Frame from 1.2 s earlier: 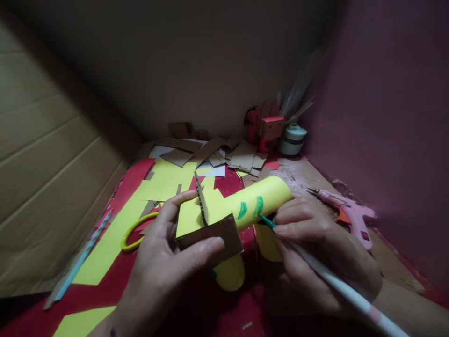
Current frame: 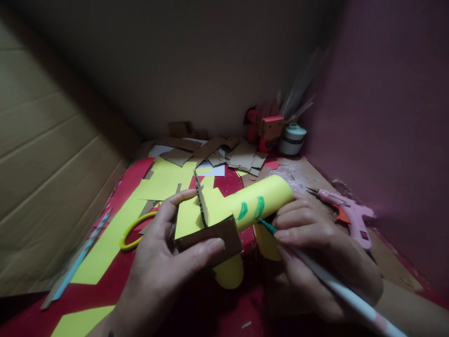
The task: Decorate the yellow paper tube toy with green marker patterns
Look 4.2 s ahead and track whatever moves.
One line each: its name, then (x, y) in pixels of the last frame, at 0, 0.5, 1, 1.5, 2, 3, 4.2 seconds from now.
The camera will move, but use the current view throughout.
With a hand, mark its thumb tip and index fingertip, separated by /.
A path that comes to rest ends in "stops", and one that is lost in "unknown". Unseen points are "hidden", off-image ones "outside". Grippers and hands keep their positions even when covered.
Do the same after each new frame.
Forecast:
white paintbrush with green tip: (330, 280) (328, 281) (330, 282) (328, 281) (332, 279) (330, 278) (348, 271)
left hand: (229, 231)/(196, 194) (229, 231)/(198, 193) (227, 232)/(198, 193) (227, 232)/(197, 193) (228, 233)/(199, 193) (229, 237)/(198, 193) (234, 243)/(195, 197)
right hand: (279, 241)/(279, 249) (276, 245)/(277, 250) (282, 241)/(278, 243) (282, 241)/(278, 248) (282, 241)/(277, 242) (280, 243)/(274, 243) (297, 223)/(294, 223)

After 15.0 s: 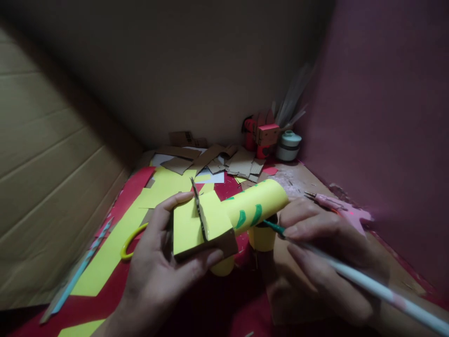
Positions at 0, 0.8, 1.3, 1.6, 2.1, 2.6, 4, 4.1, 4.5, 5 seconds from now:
right hand: (291, 242)/(292, 246) (291, 238)/(289, 234) (289, 233)/(283, 228) (285, 231)/(282, 228) (285, 232)/(282, 231) unknown

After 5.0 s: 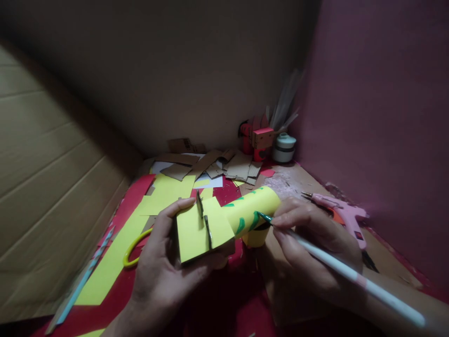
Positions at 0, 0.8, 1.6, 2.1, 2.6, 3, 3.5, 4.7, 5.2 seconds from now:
yellow paper tube toy: (225, 222) (225, 221) (225, 222) (225, 222) (218, 218) (214, 219) (203, 221) (212, 225) (210, 223)
white paintbrush with green tip: (341, 268) (342, 268) (337, 268) (351, 260) (350, 235) (338, 228) (327, 237) (321, 231) (334, 236)
left hand: (224, 249)/(193, 203) (228, 250)/(193, 202) (225, 252)/(194, 204) (223, 246)/(192, 201) (214, 242)/(189, 195) (208, 240)/(182, 187) (192, 246)/(163, 180) (208, 254)/(176, 190) (183, 273)/(106, 185)
right hand: (285, 229)/(280, 232) (284, 232)/(279, 232) (283, 231)/(279, 233) (287, 229)/(288, 226) (289, 220)/(287, 210) (284, 219)/(277, 211) (278, 229)/(267, 222) (275, 221)/(275, 212) (277, 224)/(278, 214)

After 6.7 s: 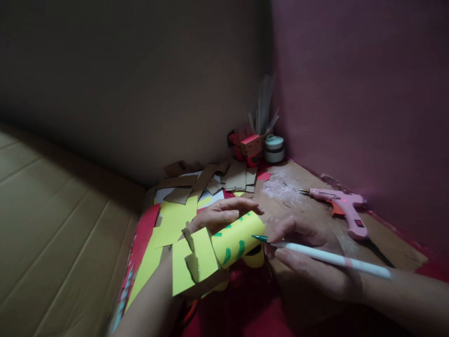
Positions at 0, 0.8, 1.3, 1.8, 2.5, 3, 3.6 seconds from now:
white paintbrush with green tip: (322, 256) (336, 268) (323, 283) (314, 280) stops
left hand: (239, 216)/(256, 207) (249, 207)/(254, 217) (248, 209)/(251, 216) unknown
right hand: (278, 252)/(275, 249) (281, 248)/(280, 247) (273, 260)/(265, 253) (264, 257)/(262, 250) (265, 254)/(261, 248) stops

